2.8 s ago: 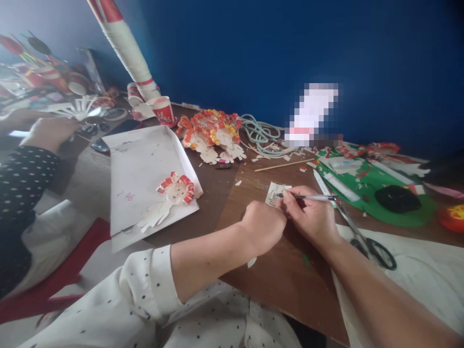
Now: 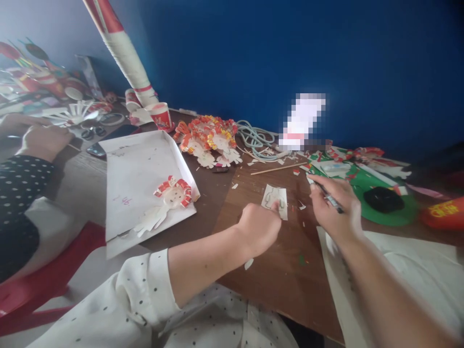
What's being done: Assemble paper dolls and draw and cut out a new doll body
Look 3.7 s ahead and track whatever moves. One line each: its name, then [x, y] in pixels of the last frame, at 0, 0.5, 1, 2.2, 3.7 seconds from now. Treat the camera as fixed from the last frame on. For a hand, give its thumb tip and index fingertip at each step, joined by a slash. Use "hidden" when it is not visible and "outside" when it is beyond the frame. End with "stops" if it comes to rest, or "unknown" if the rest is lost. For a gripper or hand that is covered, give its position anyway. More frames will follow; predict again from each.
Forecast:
black and silver pen: [326, 194] [297, 198] stops
small white paper card: [276, 201] [276, 201] [276, 202] [282, 185] [280, 145]
white paper doll body cutout: [275, 200] [274, 200] [273, 197] [307, 180] [297, 175]
left hand: [268, 223]/[276, 201] [272, 221]/[275, 200] [268, 192]/[262, 188] [271, 184]/[273, 184] [275, 146]/[272, 146]
right hand: [314, 187]/[310, 176] [317, 191]/[309, 175] [293, 194]/[293, 184] [319, 179]/[314, 182] [405, 165]/[395, 161]

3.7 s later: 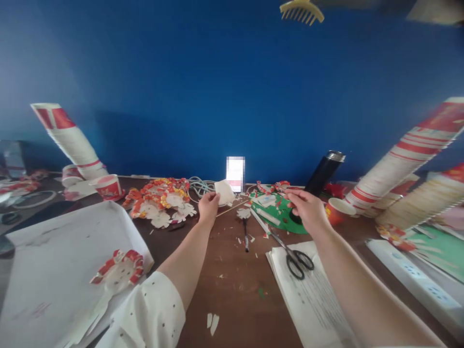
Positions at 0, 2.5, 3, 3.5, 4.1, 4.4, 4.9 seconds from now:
small white paper card: [224, 192] [225, 195] [223, 189] [237, 196] [242, 197] stops
black-handled scissors: [289, 252] hidden [249, 200] [254, 201] [257, 203] stops
left hand: [220, 194]/[219, 194] [221, 199]/[220, 197] [223, 194]/[220, 191] [237, 199]/[233, 199] [245, 206]/[244, 199] [243, 208]/[243, 201] [243, 205]/[241, 201]

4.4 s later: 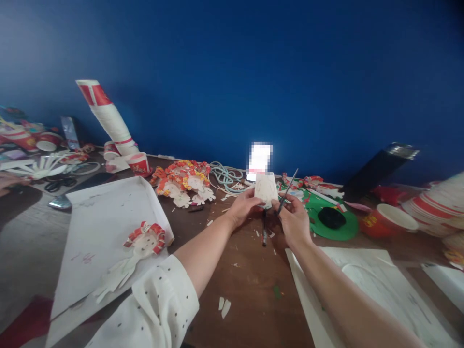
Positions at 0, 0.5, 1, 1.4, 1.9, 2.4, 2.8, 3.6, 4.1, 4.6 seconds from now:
small white paper card: [266, 188] [265, 187] [255, 180] [253, 180] [254, 180] [255, 180] [253, 181] stops
black-handled scissors: [284, 196] [283, 198] [277, 200] [273, 200] [272, 202] [272, 202] [270, 202] [268, 202] [267, 203] [262, 203]
left hand: [265, 201]/[266, 193] [266, 197]/[263, 193] [257, 188]/[255, 185] [255, 187]/[253, 184] [255, 189]/[255, 186] [256, 190]/[254, 188] [254, 190]/[253, 188] [253, 190]/[252, 188] [253, 189]/[251, 187] [253, 185]/[251, 184]
right hand: [274, 200]/[280, 194] [272, 199]/[277, 195] [268, 204]/[270, 196] [265, 206]/[267, 199] [263, 208]/[266, 199] [263, 208]/[265, 200] [262, 208]/[264, 200] [259, 209]/[261, 202] [260, 209]/[260, 203] [256, 211]/[257, 207]

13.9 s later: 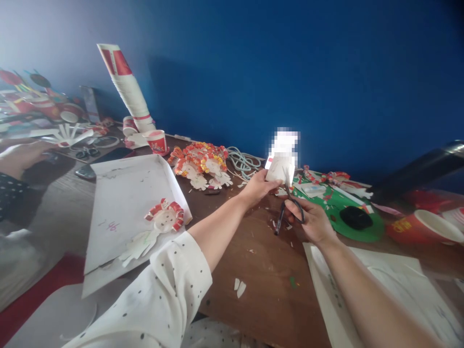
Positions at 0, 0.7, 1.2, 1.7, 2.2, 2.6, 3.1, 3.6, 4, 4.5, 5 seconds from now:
left hand: [283, 181]/[278, 176] [283, 181]/[278, 175] [282, 180]/[281, 180] [283, 181]/[283, 182] stops

